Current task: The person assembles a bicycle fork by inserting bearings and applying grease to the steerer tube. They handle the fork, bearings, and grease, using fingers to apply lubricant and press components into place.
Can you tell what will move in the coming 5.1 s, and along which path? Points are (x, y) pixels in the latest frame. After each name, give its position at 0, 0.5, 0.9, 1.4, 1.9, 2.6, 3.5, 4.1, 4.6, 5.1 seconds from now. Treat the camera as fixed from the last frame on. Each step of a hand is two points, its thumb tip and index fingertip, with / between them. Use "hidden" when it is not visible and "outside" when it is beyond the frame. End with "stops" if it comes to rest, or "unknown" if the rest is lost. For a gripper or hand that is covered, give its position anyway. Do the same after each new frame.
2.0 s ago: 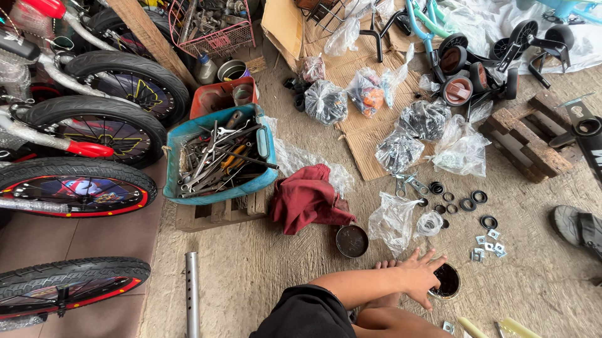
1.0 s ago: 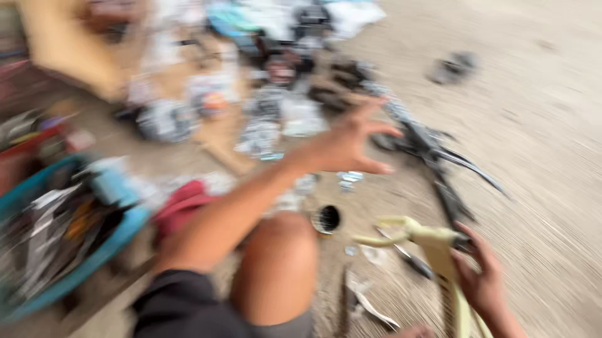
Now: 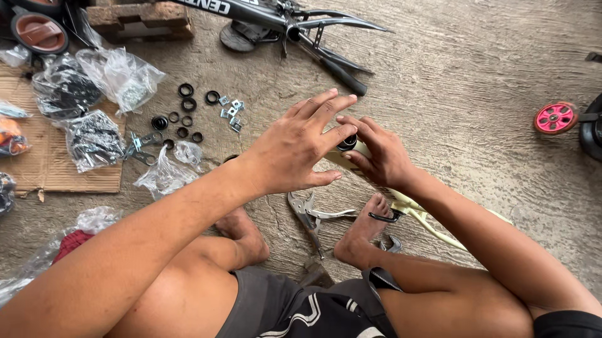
cream bicycle frame with fork: (395, 192) (394, 192) (397, 194) (397, 193) (397, 192) (395, 189) (396, 188) (394, 189) (394, 190) (391, 179)
left hand: (338, 176)/(350, 124) (336, 171)/(349, 122) (328, 172)/(342, 120) (325, 175)/(342, 122) (324, 178)/(342, 122) (330, 151)/(330, 133) (317, 167)/(324, 115) (323, 162)/(329, 108) (331, 159)/(334, 87) (340, 154)/(334, 79)

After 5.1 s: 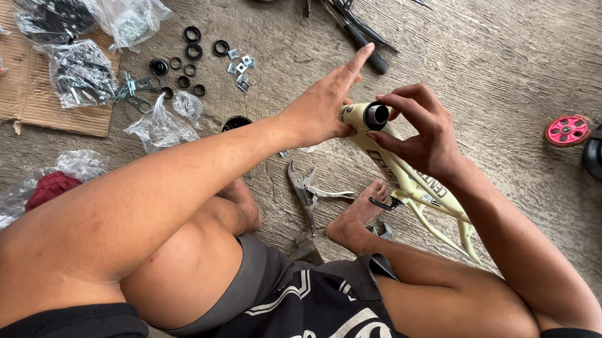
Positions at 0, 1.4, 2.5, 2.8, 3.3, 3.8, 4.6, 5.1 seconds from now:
cream bicycle frame with fork: (403, 169) (568, 309) (375, 155) stops
black headset bearing cup ring: (375, 116) hidden (379, 220) (374, 228) (371, 213) (346, 123) (344, 132) (359, 142)
left hand: (355, 133)/(369, 48) (446, 143)/(481, 96) (228, 164)/(227, 135) (223, 172)/(226, 139) (222, 139)/(234, 107) (203, 31)/outside (268, 162)/(334, 125) (289, 168)/(339, 126)

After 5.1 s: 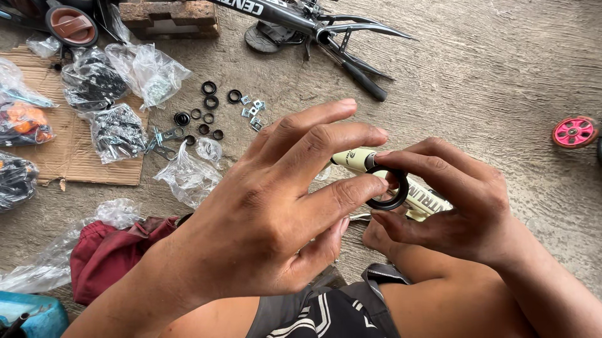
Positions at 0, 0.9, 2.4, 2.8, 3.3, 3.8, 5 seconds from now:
black headset bearing cup ring: (387, 187) (387, 194) (388, 204) (383, 207) (379, 218) (376, 223) (326, 281)
left hand: (336, 218)/(375, 184) (351, 231)/(377, 183) (356, 219)/(365, 197) (356, 227)/(356, 207) (352, 256)/(359, 222) (341, 275)/(356, 235) (279, 321)/(296, 265)
right hand: (380, 205)/(379, 154) (378, 217)/(380, 163) (375, 222)/(381, 176) (372, 229)/(381, 179) (368, 241)/(381, 192) (364, 238)/(384, 195) (312, 289)/(338, 265)

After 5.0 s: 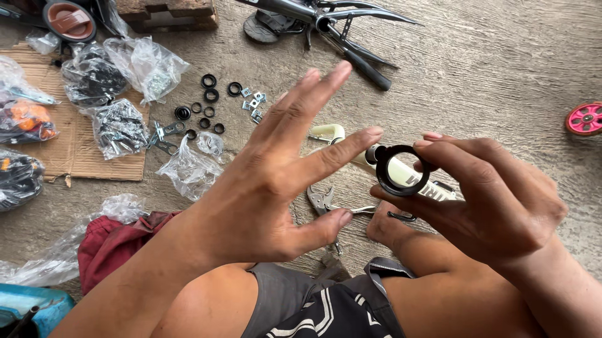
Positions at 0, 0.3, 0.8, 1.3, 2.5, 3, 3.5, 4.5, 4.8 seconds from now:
black headset bearing cup ring: (403, 170) (348, 240) (311, 287) outside hidden outside (293, 326) (280, 320) (301, 292)
left hand: (347, 216)/(379, 135) (299, 291)/(326, 216) outside/(291, 274) outside unknown
right hand: (380, 188)/(423, 142) (335, 256)/(365, 213) (296, 302)/(321, 261) outside/(278, 325) unknown

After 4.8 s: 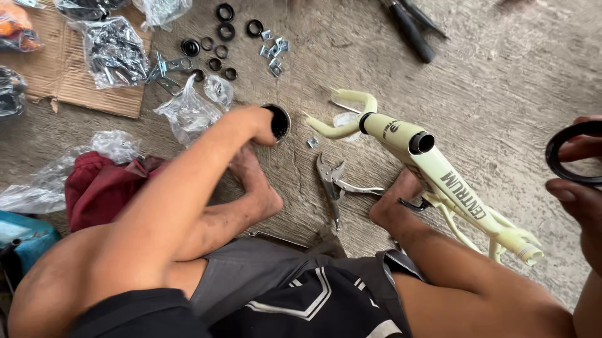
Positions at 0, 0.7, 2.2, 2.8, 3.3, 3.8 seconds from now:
left hand: (269, 146)/(262, 130) (269, 161)/(271, 128) stops
right hand: (539, 179)/(565, 153) (546, 183)/(574, 155) (539, 189)/(567, 157) (537, 185)/(561, 168) unknown

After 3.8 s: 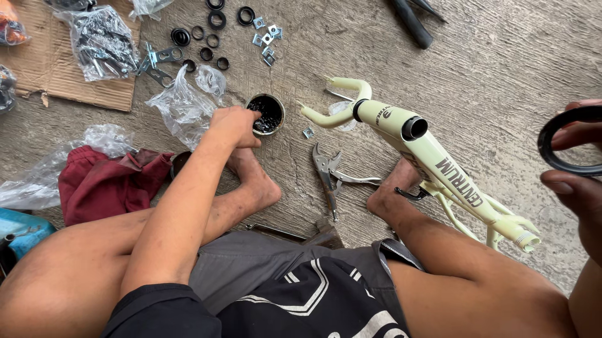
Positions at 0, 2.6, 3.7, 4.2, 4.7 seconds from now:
left hand: (257, 146)/(258, 117) (260, 155)/(259, 132) (555, 265)/outside (538, 256)/outside (542, 272)/outside

